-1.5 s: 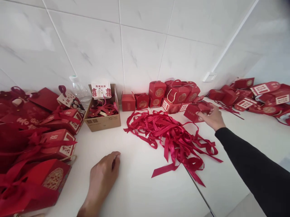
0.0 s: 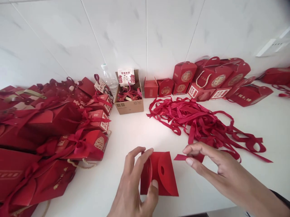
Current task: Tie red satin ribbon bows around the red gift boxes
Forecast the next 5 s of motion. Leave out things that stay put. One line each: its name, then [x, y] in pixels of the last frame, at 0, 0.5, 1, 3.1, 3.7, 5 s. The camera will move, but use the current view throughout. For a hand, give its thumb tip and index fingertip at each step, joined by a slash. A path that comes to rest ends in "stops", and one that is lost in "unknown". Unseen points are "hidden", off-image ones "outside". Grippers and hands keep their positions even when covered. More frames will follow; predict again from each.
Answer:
square red gift box with rounded flaps: [159, 174] [158, 175] [158, 175] [158, 175] [155, 176] [165, 177]
red satin ribbon: [190, 158] [185, 170] [184, 170] [172, 171] [159, 171] [165, 171]
left hand: [151, 175]/[152, 151] [152, 174]/[159, 169] [157, 178]/[161, 169] [135, 176]/[137, 168] [138, 179]/[139, 167] unknown
right hand: [186, 156]/[184, 155] [177, 166]/[174, 168] [175, 168]/[171, 170] [153, 168]/[151, 171] [145, 165]/[149, 177] [179, 171]/[177, 169]

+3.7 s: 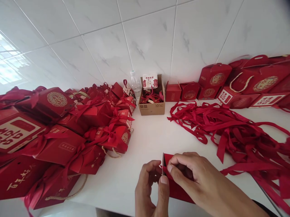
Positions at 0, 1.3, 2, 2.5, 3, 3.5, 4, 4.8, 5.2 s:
square red gift box with rounded flaps: [177, 178] [189, 180] stops
red satin ribbon: [182, 172] [188, 176] [187, 177] [188, 177] [191, 179] [189, 175] [189, 176] [178, 157] [186, 167]
right hand: [167, 163]/[170, 176] [205, 179]/[202, 177] [202, 172]/[201, 174] [201, 175]/[202, 176] [218, 194]/outside [203, 167]/[205, 179] [216, 170]/[214, 172] [187, 158]/[176, 143] [206, 153]/[193, 161]

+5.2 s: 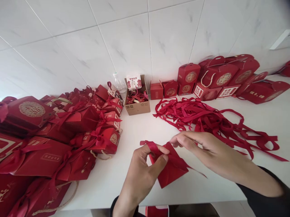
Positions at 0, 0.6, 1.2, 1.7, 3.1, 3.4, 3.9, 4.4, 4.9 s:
red satin ribbon: [164, 154] [160, 153] [169, 162] [168, 160] [167, 157] [167, 156] [165, 154] [165, 153] [167, 150]
left hand: [167, 152]/[170, 154] [163, 153]/[167, 152] [151, 169]/[153, 170] [144, 163]/[147, 165] [155, 150]/[161, 149] [158, 150]/[158, 144] [162, 155]/[162, 147] [159, 148]/[161, 158] [171, 147]/[170, 155]
right hand: [176, 141]/[170, 148] [169, 149]/[169, 152] [193, 147]/[194, 153] [189, 155]/[189, 159] [176, 153]/[177, 157] [173, 156]/[166, 144] [168, 152]/[164, 156] [182, 149]/[181, 152] [174, 155]/[171, 161]

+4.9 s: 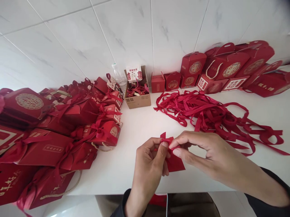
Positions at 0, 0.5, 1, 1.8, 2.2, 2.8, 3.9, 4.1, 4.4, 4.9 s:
red satin ribbon: [166, 143] [166, 145] [168, 145] [166, 144] [165, 145] [166, 143] [167, 146] [167, 147] stops
left hand: [171, 139]/[169, 148] [174, 147]/[175, 149] [167, 141]/[167, 151] [168, 138]/[168, 149] [170, 146]/[177, 149] [171, 144]/[177, 150] [170, 147]/[166, 137] [167, 150]/[165, 137] [160, 149]/[169, 139] [162, 150]/[169, 143]
right hand: [173, 147]/[170, 153] [170, 143]/[166, 142] [173, 140]/[169, 141] [171, 148]/[173, 152] [168, 145]/[166, 148] [172, 141]/[170, 144] [174, 150]/[169, 144] [171, 148]/[166, 143] [168, 149]/[166, 146] [167, 147]/[163, 148]

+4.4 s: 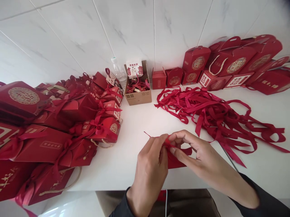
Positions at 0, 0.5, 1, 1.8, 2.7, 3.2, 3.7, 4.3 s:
left hand: [161, 146]/[171, 136] [163, 147]/[171, 140] [165, 157]/[170, 148] [153, 154]/[157, 158] [157, 148]/[159, 141] [152, 150]/[153, 138] [149, 148]/[151, 143] [156, 153]/[158, 141]
right hand: [170, 146]/[167, 144] [169, 144]/[164, 145] [171, 144]/[172, 148] [178, 137]/[179, 142] [175, 138]/[176, 142] [178, 136]/[176, 138] [179, 138]/[176, 137] [178, 143]/[175, 144]

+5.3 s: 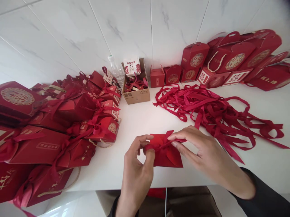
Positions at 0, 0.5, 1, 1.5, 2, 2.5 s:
red satin ribbon: [164, 145] [165, 148] [163, 149] [161, 150] [160, 154] [159, 156]
left hand: [149, 148]/[154, 140] [153, 150]/[158, 140] [153, 147]/[157, 143] [151, 147]/[153, 142] [153, 158]/[152, 145] [153, 156]/[154, 146]
right hand: [175, 141]/[170, 141] [178, 144]/[173, 149] [173, 144]/[167, 140] [173, 143]/[168, 145] [172, 147]/[169, 152] [174, 149]/[167, 154]

